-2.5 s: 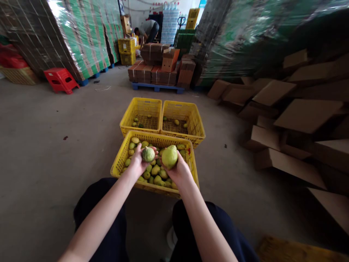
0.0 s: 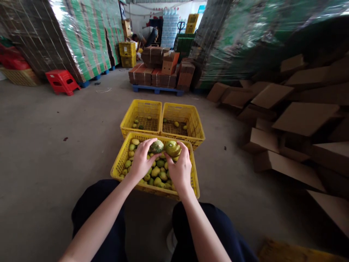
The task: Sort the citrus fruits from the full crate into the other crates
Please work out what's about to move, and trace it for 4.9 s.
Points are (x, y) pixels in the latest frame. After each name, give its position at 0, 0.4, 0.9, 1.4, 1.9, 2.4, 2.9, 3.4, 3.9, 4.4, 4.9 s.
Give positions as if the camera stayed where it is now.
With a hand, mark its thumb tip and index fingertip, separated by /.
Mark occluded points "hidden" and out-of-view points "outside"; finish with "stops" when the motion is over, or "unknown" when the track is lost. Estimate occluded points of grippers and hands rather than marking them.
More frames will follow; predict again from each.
small dark green citrus: (156, 147) (159, 149) (158, 148) (154, 145) (154, 149) (158, 148) (157, 147) (149, 156) (144, 155) (143, 152) (142, 152)
large yellow-green citrus: (172, 148) (173, 149) (172, 149) (171, 150) (167, 154) (173, 148) (171, 148) (167, 156) (170, 159) (167, 159) (167, 161)
left hand: (159, 153)/(157, 140) (159, 153)/(162, 142) (160, 153)/(161, 140) (154, 143)/(153, 143) (153, 141)/(156, 148) (162, 156)/(158, 140) (157, 150)/(154, 139) (147, 139)/(153, 149) (137, 144)/(147, 147) (136, 144)/(145, 143) (136, 144)/(145, 144)
right hand: (169, 152)/(175, 142) (170, 154)/(175, 142) (167, 153)/(174, 143) (168, 149)/(172, 148) (169, 144)/(164, 153) (166, 154)/(177, 146) (170, 151)/(173, 146) (171, 144)/(164, 150) (175, 151)/(166, 151) (170, 148)/(166, 150) (171, 151)/(163, 152)

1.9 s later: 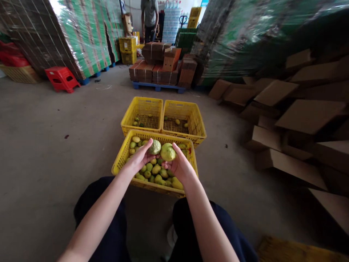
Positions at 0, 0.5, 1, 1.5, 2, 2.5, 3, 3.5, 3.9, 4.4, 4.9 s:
small dark green citrus: (155, 147) (160, 146) (159, 144) (151, 153) (145, 153) (144, 150) (143, 150) (143, 148) stops
large yellow-green citrus: (168, 152) (174, 146) (172, 146) (169, 154) (171, 157) (168, 156) (168, 159) (169, 157) (168, 156) (169, 154) (172, 157)
left hand: (154, 138)/(157, 146) (163, 154)/(160, 138) (158, 148)/(156, 137) (148, 136)/(154, 146) (139, 142)/(148, 145) (137, 142)/(146, 141) (137, 141)/(146, 141) (137, 141)/(145, 139) (134, 142)/(140, 140) (134, 141)/(139, 141) (136, 139)/(141, 140)
right hand: (170, 142)/(165, 150) (168, 151)/(179, 143) (171, 149)/(175, 143) (173, 141)/(165, 148) (176, 149)/(168, 149) (171, 146)/(168, 147) (173, 149)/(164, 150) (171, 146)/(167, 148) (172, 147)/(166, 149) (175, 145)/(167, 148) (174, 148)/(170, 149)

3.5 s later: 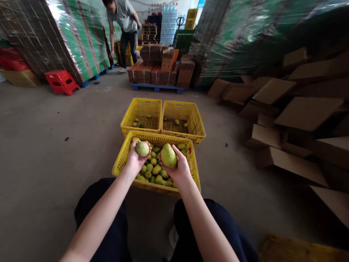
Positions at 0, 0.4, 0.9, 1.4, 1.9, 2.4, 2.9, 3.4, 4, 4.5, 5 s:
small dark green citrus: (142, 148) (138, 148) (138, 150) (140, 148) (143, 147) (143, 147) (144, 149) (142, 147) (147, 147) stops
left hand: (136, 141)/(144, 139) (134, 142)/(140, 140) (133, 141)/(139, 142) (136, 140)/(140, 141) (142, 137)/(144, 141) (137, 139)/(144, 139) (139, 142)/(147, 142) (140, 138)/(147, 140) (143, 141)/(148, 138) (148, 139)/(152, 143) (154, 144)/(153, 145)

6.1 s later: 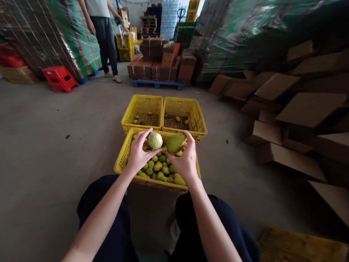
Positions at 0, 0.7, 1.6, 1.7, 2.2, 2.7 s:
small dark green citrus: (155, 140) (156, 146) (146, 137) (149, 137) (151, 140) (145, 147)
large yellow-green citrus: hidden (175, 143) (183, 142) (182, 142) (178, 151) (176, 152)
left hand: (161, 148)/(154, 129) (161, 153)/(155, 134) (147, 137)/(147, 143) (149, 138)/(150, 141) (146, 132)/(153, 136) (143, 137)/(150, 141)

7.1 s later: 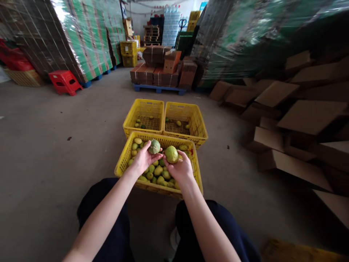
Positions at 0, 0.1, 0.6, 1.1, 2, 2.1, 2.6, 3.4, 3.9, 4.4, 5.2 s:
small dark green citrus: (154, 147) (155, 148) (157, 177) (158, 153) (159, 118) stops
large yellow-green citrus: (171, 154) (176, 154) (191, 154) (191, 155) (184, 120) (183, 117) (174, 117) hidden hidden hidden hidden
yellow lemon: hidden hidden hidden hidden hidden hidden hidden (144, 148) (181, 149) (193, 157) (187, 153)
pale green-yellow lemon: hidden hidden hidden hidden hidden hidden hidden hidden hidden (143, 154) (153, 143)
left hand: (150, 142)/(158, 144) (152, 144)/(158, 146) (162, 173)/(165, 176) (153, 152)/(153, 156) (142, 165)/(141, 166) (141, 165)/(140, 166) (144, 174)/(142, 170) (151, 151)/(149, 146) (174, 137)/(173, 133) (149, 154)/(147, 151) (155, 139)/(153, 142)
right hand: (176, 150)/(173, 148) (180, 150)/(178, 148) (194, 149)/(190, 145) (192, 149)/(188, 146) unknown

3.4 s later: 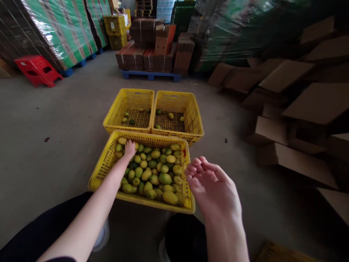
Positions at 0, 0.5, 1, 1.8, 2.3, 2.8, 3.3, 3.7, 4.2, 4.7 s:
yellow lemon: (130, 148) (161, 163) (176, 176) (168, 170) (151, 170) (152, 173) (153, 179) (147, 186) (148, 183) (150, 180)
pale green-yellow lemon: hidden hidden (129, 155) (135, 145) (125, 166) (127, 165) (127, 177) (120, 187) (127, 176) (131, 174)
left hand: (138, 151)/(136, 145) (151, 146)/(154, 137) (136, 154)/(133, 151) (137, 141)/(135, 143) (122, 178)/(134, 159) (132, 181)/(134, 154) (136, 195)/(134, 164) (126, 189)/(125, 176) (115, 171)/(138, 167) (131, 158)/(136, 175)
right hand: (201, 162)/(203, 160) (168, 150)/(163, 151) (178, 157)/(176, 160) (169, 154)/(170, 157) (139, 180)/(150, 160) (152, 178)/(156, 165) (143, 185)/(156, 166) (140, 189)/(144, 176) (147, 177)/(155, 169) (151, 160)/(143, 177)

